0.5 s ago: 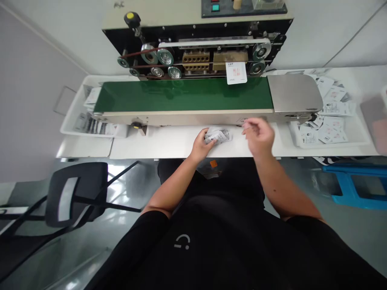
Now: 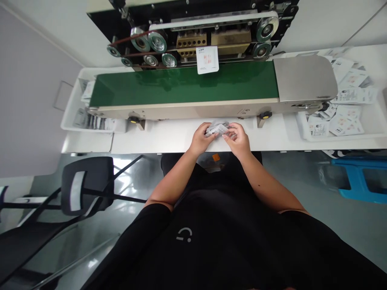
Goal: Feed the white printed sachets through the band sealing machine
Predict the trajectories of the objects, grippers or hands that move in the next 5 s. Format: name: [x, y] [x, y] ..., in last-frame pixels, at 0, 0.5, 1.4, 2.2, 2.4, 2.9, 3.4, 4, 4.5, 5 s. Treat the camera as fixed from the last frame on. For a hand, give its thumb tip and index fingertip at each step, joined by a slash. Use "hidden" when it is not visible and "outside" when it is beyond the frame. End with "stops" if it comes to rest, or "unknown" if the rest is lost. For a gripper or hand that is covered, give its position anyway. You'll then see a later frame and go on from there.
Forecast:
white printed sachet: hidden [233, 130] [298, 47] [233, 52] stops
white printed sachet: hidden hidden hidden hidden hidden [230, 133] [236, 133] [296, 53] [260, 51] [91, 78]
right hand: [223, 136]/[228, 128] [236, 128]/[239, 130] [298, 69]/[303, 68] [258, 73]/[268, 60] [259, 108]/[259, 104] [229, 136]/[232, 135] [246, 133]/[247, 133] [297, 70]/[299, 69] [260, 59]/[263, 62] [245, 121]/[245, 119]

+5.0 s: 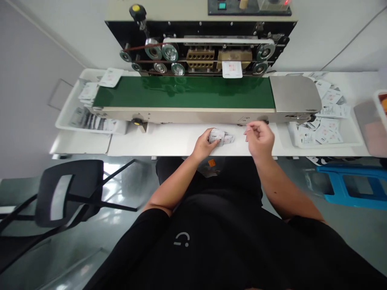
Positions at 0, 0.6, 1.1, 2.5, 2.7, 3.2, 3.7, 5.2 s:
white printed sachet: hidden [235, 136] [279, 96] [224, 71] [224, 71] [224, 71] [224, 71] hidden
white printed sachet: hidden hidden hidden hidden [227, 137] [226, 139] [290, 71] [205, 69]
white printed sachet: hidden hidden hidden hidden hidden hidden [220, 141] [233, 130]
right hand: [247, 127]/[246, 126] [240, 137]/[242, 139] [283, 105]/[285, 107] [228, 135]/[230, 131] [224, 138]/[225, 140] [230, 140]/[230, 139] [293, 81]/[288, 87] [238, 135]/[238, 134]

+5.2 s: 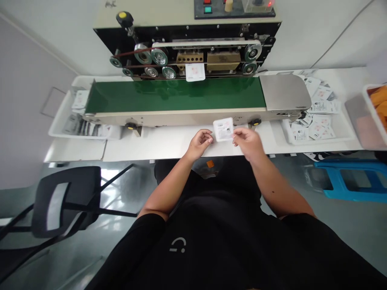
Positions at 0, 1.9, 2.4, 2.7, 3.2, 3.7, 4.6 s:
white printed sachet: [223, 130] [182, 65] [182, 65] [182, 65] [182, 65] [182, 65] hidden
stack of white sachets: hidden hidden hidden hidden [336, 90] [267, 126] [215, 137]

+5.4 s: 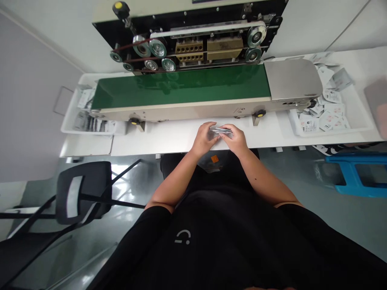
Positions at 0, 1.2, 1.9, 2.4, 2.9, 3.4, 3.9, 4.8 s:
stack of white sachets: [220, 130] [210, 129] [210, 129] [209, 129] [211, 128] hidden hidden hidden
white printed sachet: hidden [221, 129] [280, 51] [248, 56] [220, 60] stops
white printed sachet: hidden hidden hidden hidden hidden [235, 119] [272, 55] [219, 61]
left hand: [220, 137]/[217, 125] [206, 133]/[214, 129] [210, 130]/[212, 128] [210, 130]/[211, 129] [213, 133]/[212, 125] [211, 132]/[210, 131] stops
right hand: [221, 134]/[220, 128] [222, 133]/[226, 136] [282, 55]/[287, 57] [253, 59]/[255, 57] [220, 131]/[221, 126] [239, 117]/[238, 117] [279, 62]/[280, 61] [221, 128]/[222, 125]

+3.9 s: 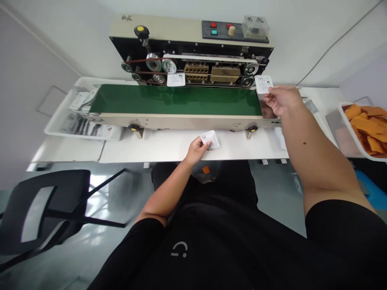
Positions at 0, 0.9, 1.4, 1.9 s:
white printed sachet: [264, 84] [223, 83] stops
white printed sachet: [210, 140] [212, 137] [256, 98] [248, 83]
right hand: [268, 90]/[270, 89] [221, 139]/[221, 136] [258, 107]/[257, 108] [252, 88]/[252, 86]

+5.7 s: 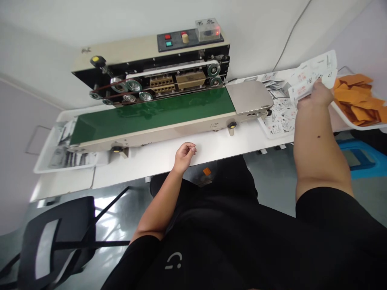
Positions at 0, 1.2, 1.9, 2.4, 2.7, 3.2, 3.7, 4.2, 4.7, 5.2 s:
stack of white sachets: [313, 76] [202, 146] [200, 145] [199, 146] [198, 145] [197, 147] [201, 146] [197, 146] stops
white printed sachet: hidden hidden hidden hidden [241, 152] [201, 145] [205, 144] [220, 131] [227, 81] [203, 86]
left hand: [194, 148]/[194, 147] [205, 155]/[192, 138] [201, 152]/[194, 143] [200, 152]/[193, 143] [200, 152]/[193, 143] [201, 156]/[192, 142] [202, 153]/[191, 137] [199, 152]/[192, 139] stops
right hand: [317, 96]/[334, 84] [205, 148]/[205, 142] [240, 131]/[242, 124] [245, 127]/[244, 124] [240, 152]/[241, 150] [200, 148]/[203, 142] [203, 149]/[203, 137] [217, 132]/[218, 130] [231, 82]/[230, 85] [210, 82]/[210, 89]

